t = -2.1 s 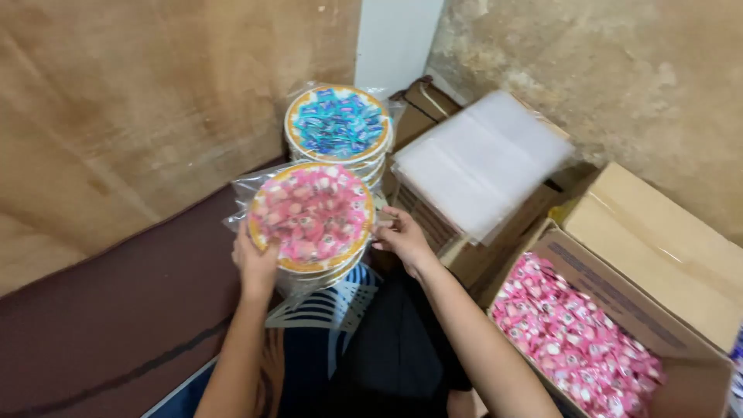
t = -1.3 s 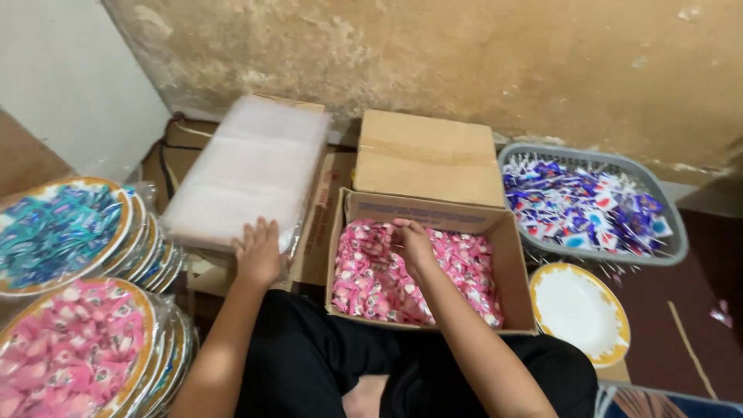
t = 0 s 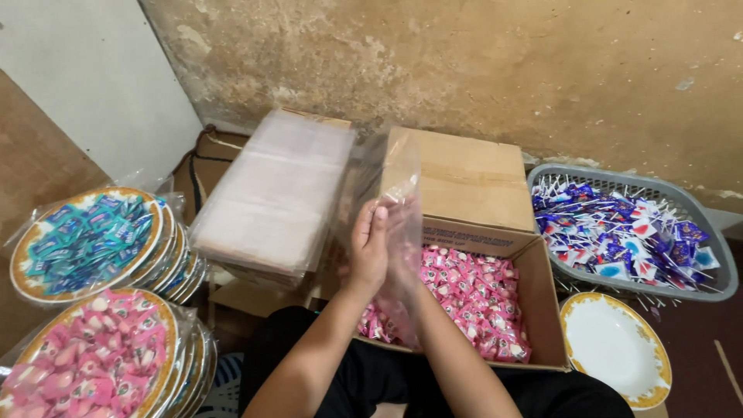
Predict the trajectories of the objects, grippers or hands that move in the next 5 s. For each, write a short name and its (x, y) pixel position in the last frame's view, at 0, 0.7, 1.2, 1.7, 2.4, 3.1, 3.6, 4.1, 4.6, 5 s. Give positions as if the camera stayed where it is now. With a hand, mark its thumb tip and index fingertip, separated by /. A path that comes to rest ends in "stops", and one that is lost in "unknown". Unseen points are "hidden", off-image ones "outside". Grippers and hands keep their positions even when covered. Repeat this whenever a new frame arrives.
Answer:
clear plastic bag: (389, 226) (438, 187) (444, 235) (447, 234) (457, 250) (449, 252) (356, 239) (326, 237) (335, 237) (421, 233)
white plate with gold rim: (614, 349) (614, 349) (614, 349) (614, 349) (614, 349) (613, 343) (514, 264) (499, 250) (433, 240) (412, 335)
left hand: (383, 209)/(393, 197) (369, 242)/(349, 222) (391, 250)/(388, 225) (399, 234)/(396, 210) (416, 256)/(421, 242) (408, 244)/(409, 240) (309, 246)/(308, 236) (287, 254)/(266, 225) (325, 238)/(325, 225) (375, 215)/(377, 211)
right hand: (392, 219)/(381, 221) (485, 189)/(488, 188) (499, 220)/(516, 210) (505, 233)/(504, 231) (627, 288)/(636, 292) (654, 370)/(687, 387) (556, 271)/(568, 273) (545, 264)/(548, 266) (486, 232)/(497, 223) (447, 287)/(457, 268)

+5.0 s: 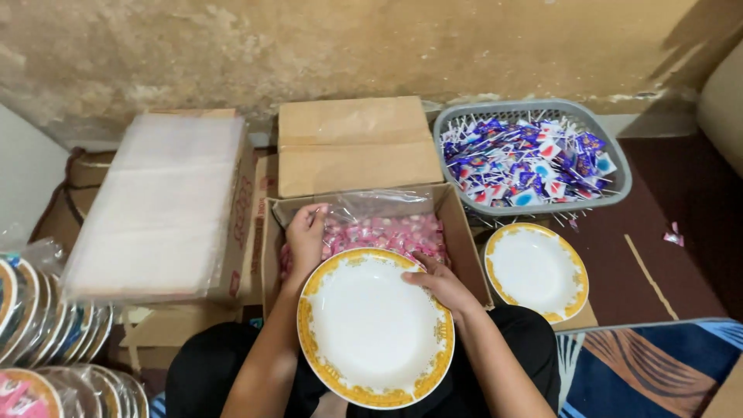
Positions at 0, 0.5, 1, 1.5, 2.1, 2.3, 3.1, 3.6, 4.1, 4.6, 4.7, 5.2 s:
clear plastic bag: (374, 221) (385, 220) (389, 217) (387, 218) (376, 142) (378, 135) (380, 136) (375, 145) (370, 134) stops
white plate with gold rim: (375, 327) (397, 294) (406, 285) (405, 288) (390, 190) (380, 178) (379, 180) (380, 198) (378, 194) (379, 188) (378, 183) (379, 181)
left hand: (322, 209)/(325, 204) (331, 237)/(332, 215) (334, 248)/(333, 217) (336, 255)/(332, 224) (345, 202)/(328, 184) (333, 197)/(312, 178) (327, 212)/(321, 195) (338, 191)/(342, 175) (349, 219)/(348, 219) (350, 199)/(343, 174) (355, 193)/(343, 170) (350, 229)/(358, 223)
right hand: (403, 274)/(413, 252) (431, 264)/(433, 250) (446, 263)/(448, 247) (446, 265)/(448, 251) (429, 198)/(436, 198) (412, 201)/(422, 197) (398, 206)/(394, 219) (411, 225)/(410, 231) (423, 209)/(427, 212) (388, 230)/(398, 201) (393, 224)/(405, 208) (420, 235)/(422, 236)

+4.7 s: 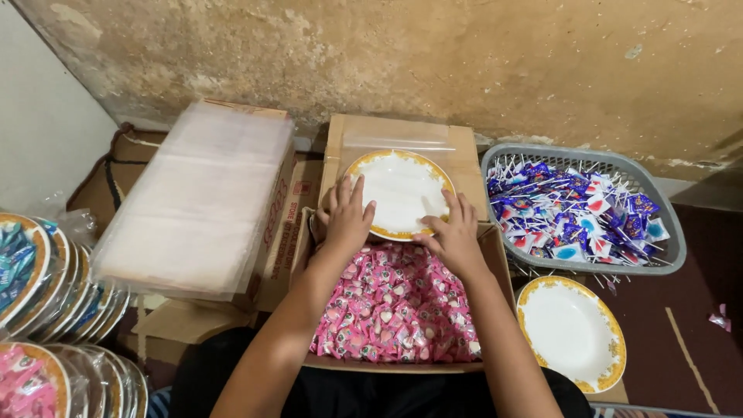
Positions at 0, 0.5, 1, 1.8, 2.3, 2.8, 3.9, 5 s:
handful of pink wrapped candies: hidden hidden hidden (416, 249) (411, 205) stops
handful of pink wrapped candies: hidden hidden hidden (366, 249) (368, 259) (368, 260) (399, 268) (396, 214)
left hand: (373, 205)/(362, 179) (366, 243)/(374, 236) (371, 301)/(377, 288) (374, 268)/(367, 250) (376, 266)/(371, 255) (374, 268)/(370, 254) (395, 284)/(405, 269) (389, 308)/(398, 283)
right hand: (412, 241)/(425, 223) (438, 252)/(441, 252) (402, 314)/(397, 308) (420, 257)/(424, 235) (443, 244)/(453, 223) (417, 323)/(403, 311) (422, 275)/(424, 257) (429, 266)/(429, 252)

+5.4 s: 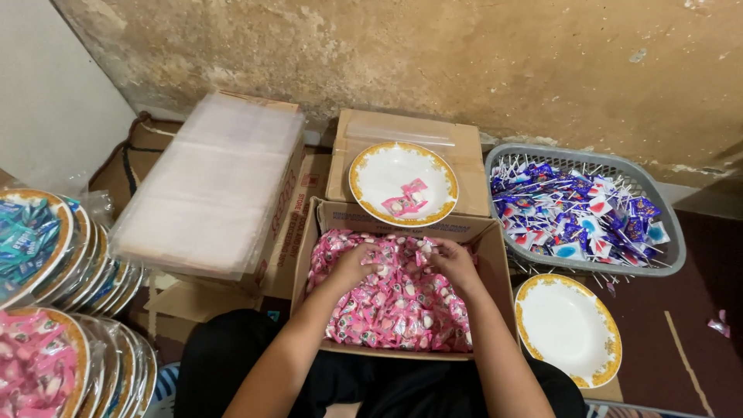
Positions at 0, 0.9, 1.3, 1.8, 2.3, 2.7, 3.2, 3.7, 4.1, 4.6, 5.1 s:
handful of pink wrapped candies: (426, 248) (416, 207) (411, 206) hidden hidden hidden hidden hidden hidden hidden hidden
handful of pink wrapped candies: hidden (370, 249) (361, 244) (355, 235) (391, 222) (398, 204) (388, 200) hidden hidden hidden hidden
handful of pink wrapped candies: hidden hidden hidden (408, 267) (412, 270) (409, 271) (420, 262) (420, 261) (410, 262) (433, 222) (425, 205)
left hand: (380, 267)/(378, 248) (371, 257)/(373, 239) (368, 252)/(366, 234) (361, 242)/(360, 223) (393, 234)/(403, 227) (404, 212)/(407, 197) (376, 306)/(382, 276) (379, 264)/(373, 249) (377, 253)/(372, 241) (376, 269)/(372, 256) (364, 263)/(377, 244)
right hand: (425, 257)/(428, 241) (429, 231)/(433, 198) (411, 288)/(425, 265) (421, 270)/(412, 258) (414, 268)/(409, 261) (410, 266)/(406, 257) (421, 255)/(419, 249) (421, 266)/(415, 248) (404, 274)/(399, 256) (432, 225)/(437, 210) (414, 274)/(419, 261)

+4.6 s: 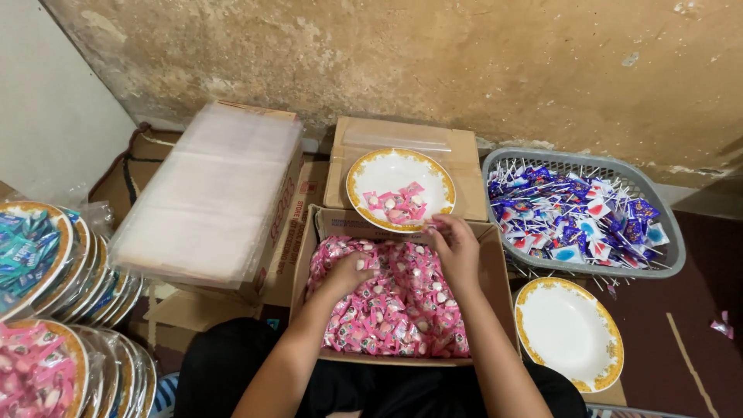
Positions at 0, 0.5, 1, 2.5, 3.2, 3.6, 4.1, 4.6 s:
handful of pink wrapped candies: (430, 228) (422, 211) hidden hidden hidden hidden hidden hidden
handful of pink wrapped candies: (365, 264) (363, 257) (359, 249) (388, 206) (386, 204) hidden hidden hidden
handful of pink wrapped candies: hidden hidden (400, 278) (412, 269) (419, 266) (415, 266) (407, 245) (393, 200)
left hand: (374, 276)/(370, 263) (361, 270)/(374, 250) (360, 261)/(365, 238) (396, 214)/(398, 199) (385, 306)/(390, 287) (376, 261)/(380, 249) (358, 246)/(361, 242) (362, 253)/(360, 243)
right hand: (429, 231)/(433, 216) (412, 280)/(417, 267) (401, 289)/(395, 281) (409, 261)/(407, 257) (420, 254)/(418, 247) (415, 263)/(418, 248) (410, 252)/(412, 238) (374, 224)/(380, 209)

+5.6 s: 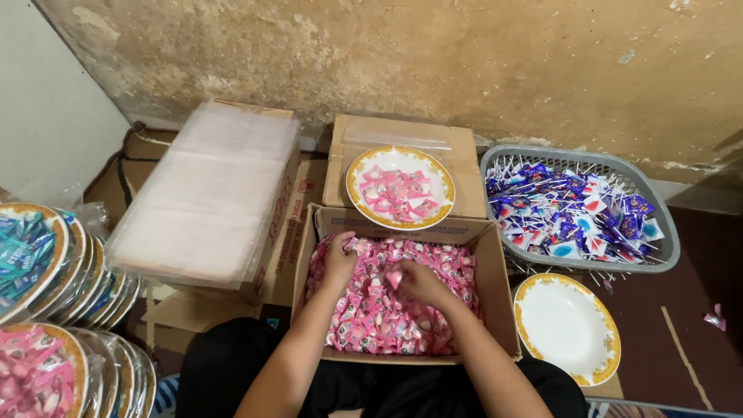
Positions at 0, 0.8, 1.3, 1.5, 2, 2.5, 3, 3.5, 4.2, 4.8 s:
handful of pink wrapped candies: (352, 245) (393, 202) (392, 186) (393, 189) hidden hidden hidden hidden hidden hidden
handful of pink wrapped candies: (394, 278) (414, 255) (410, 261) (415, 259) (412, 264) (406, 271) (392, 264) (397, 202) (396, 197) hidden
left hand: (356, 256)/(354, 234) (385, 219)/(402, 198) (402, 213)/(410, 183) (399, 227)/(410, 214) (376, 292)/(384, 284) (372, 266)/(375, 254) (378, 258)/(376, 247) (371, 254)/(368, 242) (362, 254)/(358, 240) (364, 252)/(367, 239)
right hand: (397, 292)/(387, 277) (407, 263)/(406, 249) (406, 269)/(404, 257) (410, 264)/(406, 254) (416, 273)/(408, 262) (404, 281)/(400, 274) (391, 282)/(385, 270) (395, 216)/(388, 209) (401, 268)/(401, 260) (395, 283)/(390, 272)

